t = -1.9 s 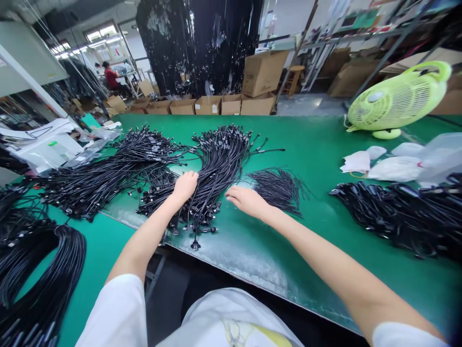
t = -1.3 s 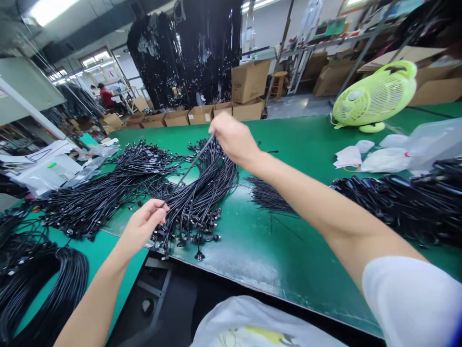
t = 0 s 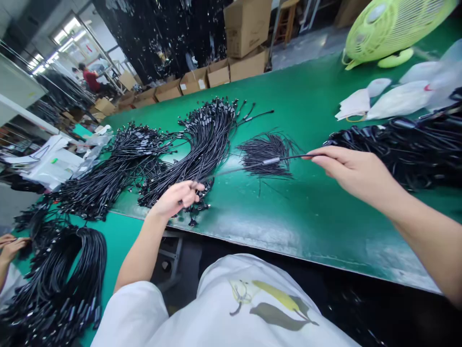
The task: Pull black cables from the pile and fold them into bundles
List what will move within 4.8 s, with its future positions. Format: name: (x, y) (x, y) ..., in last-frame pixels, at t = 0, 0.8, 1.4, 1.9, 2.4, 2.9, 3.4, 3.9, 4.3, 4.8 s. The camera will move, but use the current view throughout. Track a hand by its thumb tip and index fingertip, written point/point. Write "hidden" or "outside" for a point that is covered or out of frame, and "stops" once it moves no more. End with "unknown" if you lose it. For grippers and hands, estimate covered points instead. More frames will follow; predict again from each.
black cable: (249, 166) (247, 195) (245, 196) (252, 205) (266, 220) (261, 209) (240, 191) (243, 201) (259, 246) (264, 250)
left hand: (193, 187)/(202, 190) (238, 202)/(244, 202) (229, 185)/(236, 198) (257, 211)/(253, 221) (270, 226)/(273, 238) (264, 210)/(264, 220) (242, 194)/(248, 199) (252, 203)/(250, 215) (265, 236)/(266, 253) (270, 255)/(261, 260)
right hand: (314, 160)/(304, 161) (246, 222)/(259, 230) (256, 185)/(257, 192) (262, 187)/(249, 192) (253, 192)/(247, 198) (255, 190)/(257, 188) (244, 214)/(239, 207) (256, 223)/(241, 208) (263, 250)/(273, 233) (271, 248)/(278, 252)

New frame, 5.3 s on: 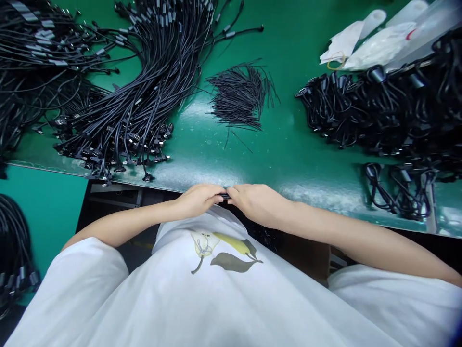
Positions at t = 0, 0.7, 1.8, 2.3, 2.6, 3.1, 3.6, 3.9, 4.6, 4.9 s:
black cable: (225, 197) (222, 180) (224, 151) (216, 162) (215, 178) (213, 168) (212, 146) (225, 148) (219, 159) (229, 164)
left hand: (222, 198)/(225, 203) (216, 182)/(218, 185) (224, 157)/(228, 152) (218, 168)/(221, 170) (222, 177)/(215, 183) (220, 166)/(222, 162) (213, 140)/(217, 141) (214, 170)/(231, 179) (221, 162)/(230, 169) (235, 166)/(241, 158)
right hand: (229, 199)/(234, 200) (222, 185)/(226, 184) (249, 146)/(247, 143) (221, 172)/(217, 170) (221, 182)/(222, 181) (219, 166)/(219, 169) (217, 143)/(217, 152) (226, 147)/(228, 158) (225, 157)/(226, 168) (231, 168)/(232, 177)

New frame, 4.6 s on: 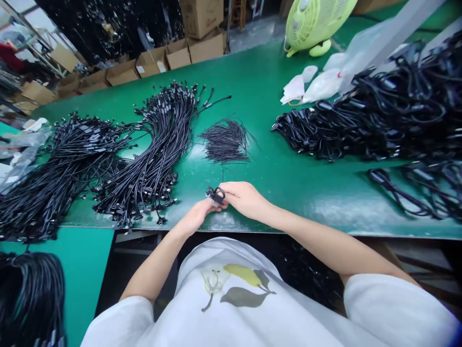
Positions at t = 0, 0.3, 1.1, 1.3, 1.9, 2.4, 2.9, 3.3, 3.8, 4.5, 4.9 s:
black cable: (216, 196) (224, 198) (239, 194) (233, 199) (235, 202) (242, 208) (242, 201) (236, 202) (230, 206) (268, 184) (379, 175)
left hand: (217, 198)/(229, 202) (229, 200)/(234, 192) (229, 205)/(229, 186) (227, 203)/(228, 190) (235, 206)/(238, 194) (234, 196)/(226, 203) (241, 205)/(237, 193) (234, 200)/(236, 193) (235, 205)/(239, 187) (213, 196)/(217, 189) (184, 198)/(187, 194)
right hand: (219, 193)/(223, 202) (226, 202)/(231, 210) (248, 201)/(250, 194) (240, 204)/(243, 199) (230, 211)/(233, 197) (230, 212)/(232, 193) (238, 199)/(236, 193) (236, 209)/(229, 199) (227, 217)/(228, 211) (266, 191)/(272, 193) (369, 181)/(373, 179)

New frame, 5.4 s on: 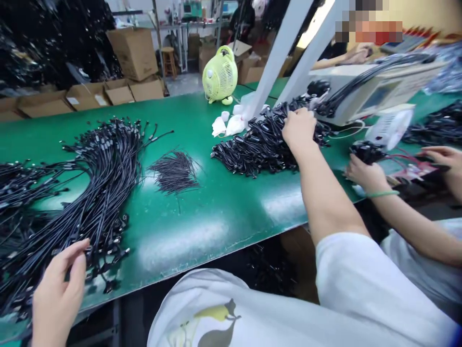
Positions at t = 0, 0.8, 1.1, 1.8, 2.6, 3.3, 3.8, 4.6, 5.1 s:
black cable: hidden hidden (89, 228) outside (151, 239) (163, 227) (163, 232) (167, 240) (170, 257)
right hand: (289, 116)/(293, 111) (154, 215)/(147, 208) (96, 209)/(101, 212) (99, 136)/(106, 143) (184, 207)/(186, 204) (166, 258)/(177, 253) (172, 215)/(176, 228) (161, 230)/(160, 236) (162, 270)/(157, 239)

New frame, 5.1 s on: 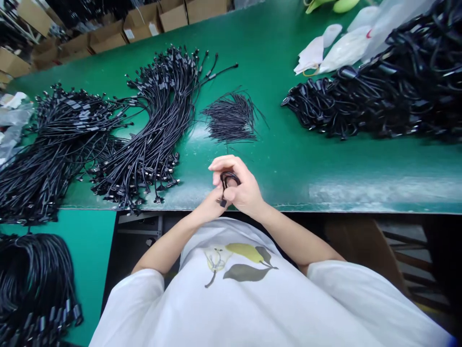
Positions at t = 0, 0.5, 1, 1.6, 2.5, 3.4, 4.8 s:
black cable: (228, 187) (238, 191) (239, 194) (237, 195) (230, 200) (229, 199) (226, 195)
right hand: (223, 192)/(214, 171) (219, 170)/(220, 168) (236, 149)/(232, 158) (226, 151)/(227, 165) (235, 198)/(239, 200) (232, 200)/(237, 200) (229, 197)/(232, 199)

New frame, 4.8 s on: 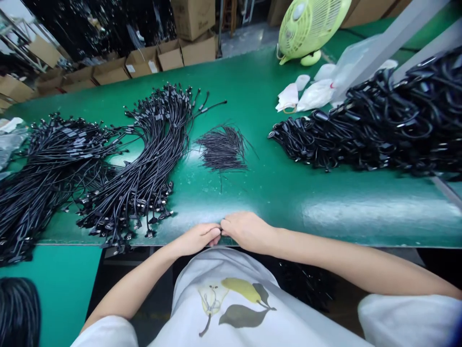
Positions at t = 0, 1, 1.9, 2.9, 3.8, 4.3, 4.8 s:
black cable: (220, 230) (216, 205) (216, 221) (257, 214) (220, 286) (214, 202) (209, 198)
left hand: (222, 228)/(219, 242) (215, 210)/(220, 210) (191, 214)/(195, 208) (195, 219)/(197, 223) (202, 244)/(208, 238) (169, 214)/(182, 222) (182, 203)/(188, 210)
right hand: (224, 232)/(227, 233) (231, 202)/(233, 201) (233, 215)/(232, 221) (327, 213)/(308, 205) (264, 266)/(264, 266) (269, 188)/(270, 187) (261, 236)/(260, 242)

